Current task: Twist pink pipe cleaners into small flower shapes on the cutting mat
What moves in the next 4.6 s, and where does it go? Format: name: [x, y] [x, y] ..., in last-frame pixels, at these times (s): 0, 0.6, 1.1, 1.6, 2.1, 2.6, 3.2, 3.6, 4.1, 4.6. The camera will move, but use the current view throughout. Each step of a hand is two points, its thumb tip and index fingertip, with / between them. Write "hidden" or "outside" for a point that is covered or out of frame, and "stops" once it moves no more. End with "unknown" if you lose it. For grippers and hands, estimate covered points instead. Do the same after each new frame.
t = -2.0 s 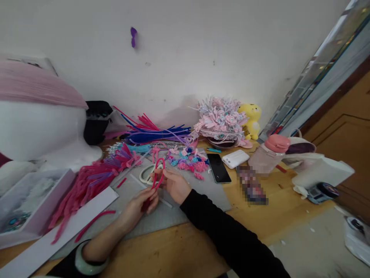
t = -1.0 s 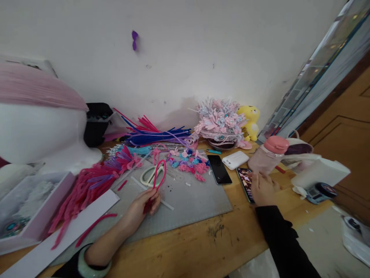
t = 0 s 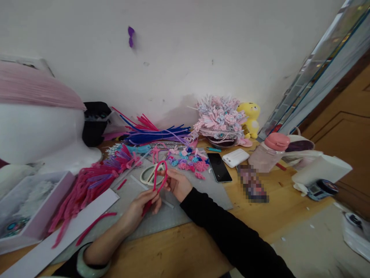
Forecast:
hot pink pipe cleaner: [158, 181] [164, 184] [167, 179] [168, 177] stops
left hand: [159, 190]/[154, 205] [163, 194]/[158, 209] [162, 190]/[160, 197] [160, 187]/[157, 202] [159, 186]/[158, 196] [154, 184]/[153, 193] stops
right hand: [167, 171]/[163, 174] [173, 169]/[175, 177] [179, 161]/[177, 164] [181, 160]/[180, 161] [182, 158]/[182, 159] [181, 160]/[182, 162] [179, 161]/[180, 163] stops

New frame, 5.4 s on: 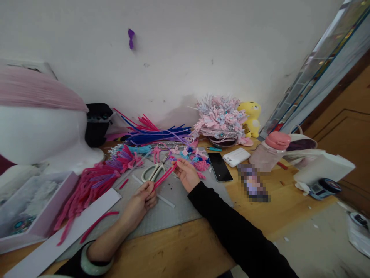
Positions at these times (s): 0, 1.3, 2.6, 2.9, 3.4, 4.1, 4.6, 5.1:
hot pink pipe cleaner: [165, 176] [167, 176] [170, 179] [171, 178] [170, 179] [167, 172] [167, 173] [172, 177]
left hand: [156, 185]/[151, 193] [158, 186]/[153, 194] [157, 185]/[153, 192] [157, 185]/[152, 193] [157, 185]/[151, 193] [156, 183]/[153, 189] [160, 185]/[159, 192] [161, 186]/[161, 195]
right hand: [177, 163]/[179, 161] [180, 160]/[179, 164] [256, 163]/[248, 166] unknown

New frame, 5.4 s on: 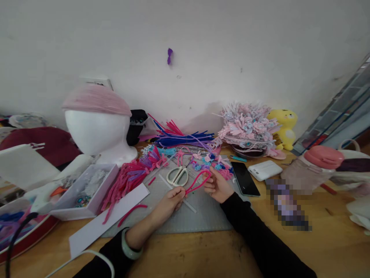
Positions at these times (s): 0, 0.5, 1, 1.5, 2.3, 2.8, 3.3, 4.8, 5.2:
hot pink pipe cleaner: [197, 183] [197, 183] [199, 191] [197, 190] [170, 173] [171, 173] [171, 173] [170, 197] [180, 210]
left hand: [186, 190]/[185, 198] [189, 193]/[186, 199] [195, 206]/[193, 210] [195, 204]/[193, 206] [178, 185]/[177, 189] [177, 185]/[177, 191] [179, 185]/[177, 190] [168, 180]/[166, 170] [180, 194]/[178, 184]
right hand: [209, 168]/[207, 176] [209, 169]/[212, 173] [205, 167]/[205, 169] [201, 167]/[199, 166] [181, 188]/[181, 190] [179, 189]/[180, 191] [178, 191]/[178, 191] [178, 194]/[175, 204] [179, 197]/[180, 202]

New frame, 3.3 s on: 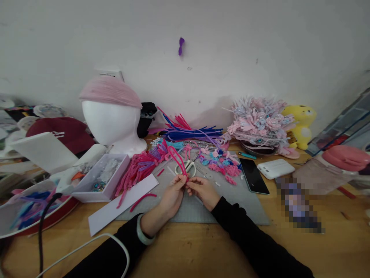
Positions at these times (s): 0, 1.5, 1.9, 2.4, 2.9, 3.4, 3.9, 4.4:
hot pink pipe cleaner: [180, 165] [179, 188] [189, 201] [189, 191] [189, 191] [186, 193] [187, 194] [188, 196]
left hand: [187, 178]/[186, 183] [177, 172]/[175, 163] [189, 186]/[187, 177] [191, 183]/[191, 172] [191, 182]/[192, 171] [185, 176]/[187, 179] [184, 174]/[187, 178] [187, 177]/[188, 181]
right hand: [187, 183]/[187, 183] [187, 187]/[184, 195] [188, 189]/[189, 194] [188, 184]/[194, 188] [189, 184]/[194, 187] [185, 192]/[191, 194] [186, 187]/[187, 192] [186, 191]/[189, 195]

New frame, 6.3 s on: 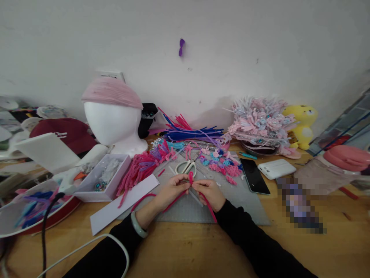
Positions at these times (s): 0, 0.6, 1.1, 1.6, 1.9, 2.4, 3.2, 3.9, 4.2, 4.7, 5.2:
hot pink pipe cleaner: [191, 190] [191, 193] [195, 200] [190, 197] [189, 195] [194, 192] [195, 189] [188, 192] [192, 187] [192, 192] [187, 197]
left hand: [192, 185]/[193, 181] [191, 183]/[190, 184] [191, 185]/[191, 184] [190, 182]/[187, 183] [191, 180]/[188, 185] [191, 181]/[190, 186] [190, 182]/[190, 184] [191, 183]/[188, 187] [190, 181]/[188, 186] [191, 186]/[190, 189] [190, 186]/[187, 189]
right hand: [192, 184]/[192, 190] [193, 184]/[193, 192] [191, 185]/[189, 190] [190, 186]/[193, 190] [191, 187]/[194, 190] [189, 188]/[186, 192] [192, 181]/[191, 186] [193, 189]/[188, 191] [192, 188]/[187, 188] [190, 190]/[187, 195] [187, 192]/[187, 195]

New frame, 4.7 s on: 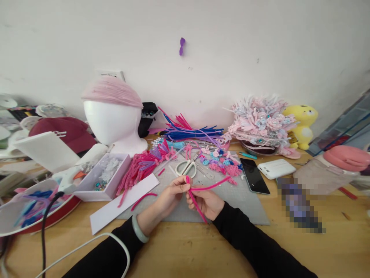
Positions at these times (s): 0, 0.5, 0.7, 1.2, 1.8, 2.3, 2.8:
left hand: [191, 186]/[191, 188] [190, 185]/[187, 189] [191, 183]/[187, 188] [194, 183]/[192, 182] [190, 178]/[189, 181] [189, 177]/[188, 183] [192, 181]/[189, 190]
right hand: [190, 190]/[187, 194] [187, 191]/[187, 195] [187, 190]/[188, 193] [192, 184]/[192, 185] [191, 187]/[189, 187] [195, 187]/[188, 187] [195, 183]/[192, 185]

